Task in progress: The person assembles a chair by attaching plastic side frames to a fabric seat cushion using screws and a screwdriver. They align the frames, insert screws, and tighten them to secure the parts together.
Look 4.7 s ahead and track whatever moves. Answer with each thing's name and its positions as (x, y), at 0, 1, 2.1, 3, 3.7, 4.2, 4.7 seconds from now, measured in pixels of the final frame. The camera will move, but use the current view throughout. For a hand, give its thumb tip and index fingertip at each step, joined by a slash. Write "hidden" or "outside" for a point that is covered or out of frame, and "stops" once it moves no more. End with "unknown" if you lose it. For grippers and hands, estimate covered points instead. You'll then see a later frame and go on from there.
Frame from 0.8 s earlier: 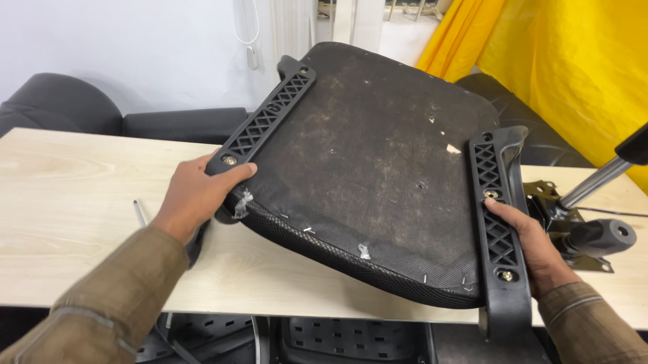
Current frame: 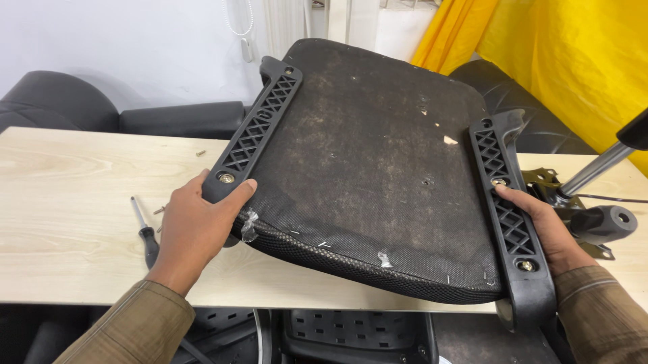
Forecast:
black chair seat with armrests: (369, 167) (388, 156) (346, 88) (304, 84) (345, 167) (369, 188) (375, 188)
left hand: (250, 185)/(240, 190) (257, 160)/(253, 171) (328, 211)/(310, 217) outside/(17, 19) (212, 127)/(220, 128) (251, 215)/(239, 188) (259, 227)/(241, 206)
right hand: (500, 192)/(488, 202) (545, 146)/(527, 156) (467, 61)/(503, 12) (441, 66)/outside (482, 236)/(478, 159) (428, 272)/(428, 226) (429, 286)/(427, 240)

